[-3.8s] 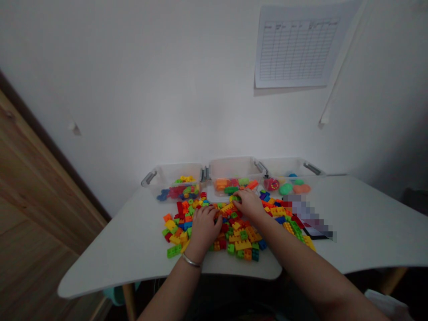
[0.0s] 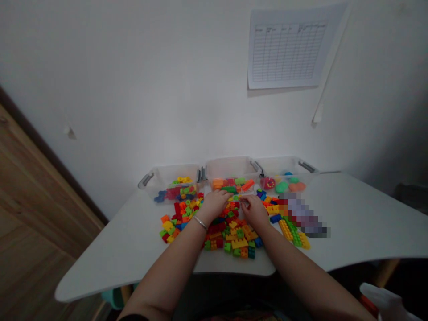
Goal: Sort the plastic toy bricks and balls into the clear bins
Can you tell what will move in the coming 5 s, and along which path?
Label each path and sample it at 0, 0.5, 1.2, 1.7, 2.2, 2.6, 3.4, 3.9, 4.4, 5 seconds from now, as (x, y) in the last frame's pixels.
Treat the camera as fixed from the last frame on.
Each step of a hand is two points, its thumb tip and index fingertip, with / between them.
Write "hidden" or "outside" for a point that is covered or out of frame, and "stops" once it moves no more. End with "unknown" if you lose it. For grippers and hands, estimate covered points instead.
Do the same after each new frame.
small yellow brick: hidden hidden (216, 182) (186, 174) hidden hidden hidden hidden hidden hidden
left hand: (228, 201)/(233, 196) (227, 200)/(228, 201) (213, 189)/(214, 188) (186, 177)/(185, 177) (188, 177)/(186, 173) (189, 173)/(188, 167) (234, 202)/(235, 202) (234, 201)/(239, 196) (234, 198)/(236, 196) (234, 198)/(236, 197)

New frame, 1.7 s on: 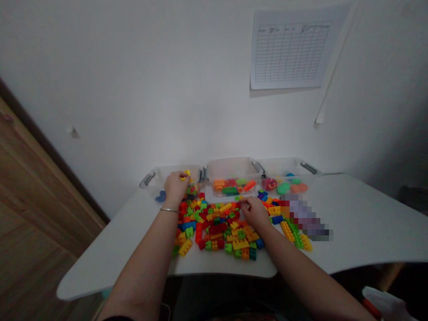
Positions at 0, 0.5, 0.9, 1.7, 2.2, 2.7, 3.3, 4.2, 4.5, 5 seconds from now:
small light green brick: (237, 199) (237, 199) (237, 199) (237, 199) (238, 196) (238, 195) (239, 195) (181, 171) (177, 180) hidden
left hand: (187, 177)/(185, 177) (189, 177)/(187, 173) (190, 173)/(189, 167) (235, 203)/(236, 203) (235, 201)/(240, 196) (235, 199)/(237, 197) (235, 198)/(237, 198) (181, 174)/(181, 171) (179, 181)/(179, 181) (183, 183)/(182, 179)
right hand: (244, 204)/(240, 203) (244, 205)/(240, 202) (246, 204)/(242, 195) (246, 206)/(246, 197) (247, 206)/(246, 198) (247, 206)/(246, 198) (247, 206)/(245, 199) (247, 206)/(246, 200) (247, 206)/(245, 199) (246, 207)/(246, 196)

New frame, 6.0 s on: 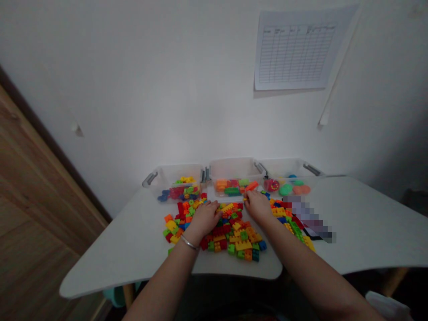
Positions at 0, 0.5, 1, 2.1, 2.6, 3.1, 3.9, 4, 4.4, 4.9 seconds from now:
small golden yellow brick: (245, 200) (241, 198) (234, 206) (184, 175) hidden hidden hidden hidden hidden hidden
left hand: (222, 211)/(221, 207) (219, 208)/(222, 201) (231, 209)/(231, 206) (184, 176)/(183, 175) (190, 179)/(190, 179) (195, 183)/(198, 178) (234, 218)/(239, 213) (232, 215)/(236, 211) (241, 210)/(243, 206) (237, 207)/(237, 204)
right hand: (247, 199)/(246, 197) (244, 199)/(241, 197) (238, 208)/(235, 206) (247, 210)/(242, 209) (246, 211)/(241, 210) (243, 212)/(239, 208) (245, 210)/(243, 209) stops

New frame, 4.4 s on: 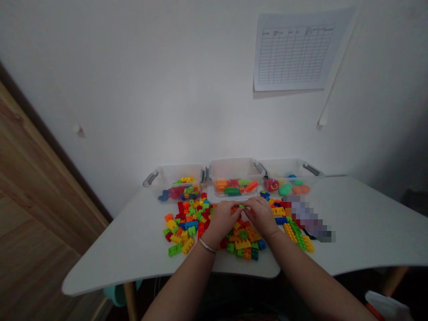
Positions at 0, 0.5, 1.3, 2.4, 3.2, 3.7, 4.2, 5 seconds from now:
small red brick: hidden hidden (240, 206) (245, 207) (246, 203) (251, 165) hidden hidden
left hand: (240, 210)/(242, 205) (236, 207)/(236, 204) (188, 180)/(186, 181) (226, 215)/(225, 213) (222, 215)/(223, 213) (220, 216)/(221, 214) stops
right hand: (246, 207)/(243, 207) (243, 208)/(242, 205) (245, 208)/(242, 204) (246, 209)/(246, 208) (247, 206)/(243, 199) (250, 167)/(250, 163) (246, 171)/(245, 171) (252, 211)/(254, 202)

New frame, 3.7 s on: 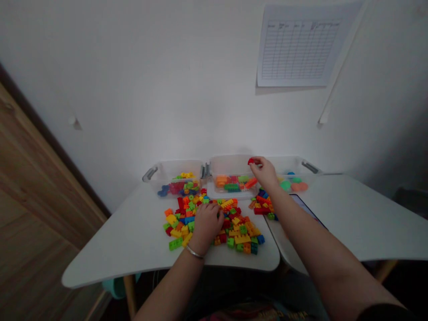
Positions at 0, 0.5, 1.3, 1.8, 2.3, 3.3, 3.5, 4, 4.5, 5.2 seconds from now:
right hand: (251, 163)/(251, 159) (247, 167)/(245, 167) (251, 207)/(254, 198) (249, 208)/(245, 203) (254, 203)/(252, 200) (256, 204)/(257, 201) (254, 205)/(254, 202) (251, 203)/(258, 202) (254, 203)/(255, 202) (258, 203)/(257, 202)

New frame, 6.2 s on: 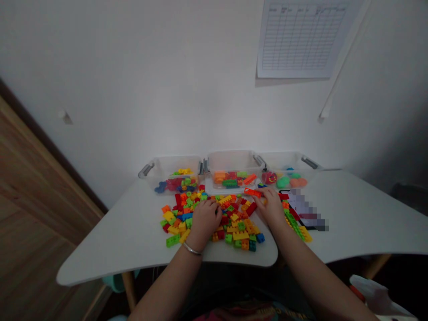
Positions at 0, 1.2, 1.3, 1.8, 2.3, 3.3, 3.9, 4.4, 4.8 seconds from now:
long orange brick: (253, 193) (232, 175) (232, 175) (232, 175) (232, 175) (232, 175) (232, 175) (232, 175) hidden
long red brick: (251, 209) (251, 209) (251, 209) (251, 209) (253, 208) (256, 199) (264, 187) (239, 157) (234, 175)
right hand: (255, 196)/(255, 192) (238, 170)/(235, 171) (237, 171)/(235, 169) (257, 192)/(252, 190) (258, 206)/(253, 201) (262, 199)/(260, 196) (267, 191)/(269, 193) (246, 162)/(246, 163) (242, 165)/(242, 166)

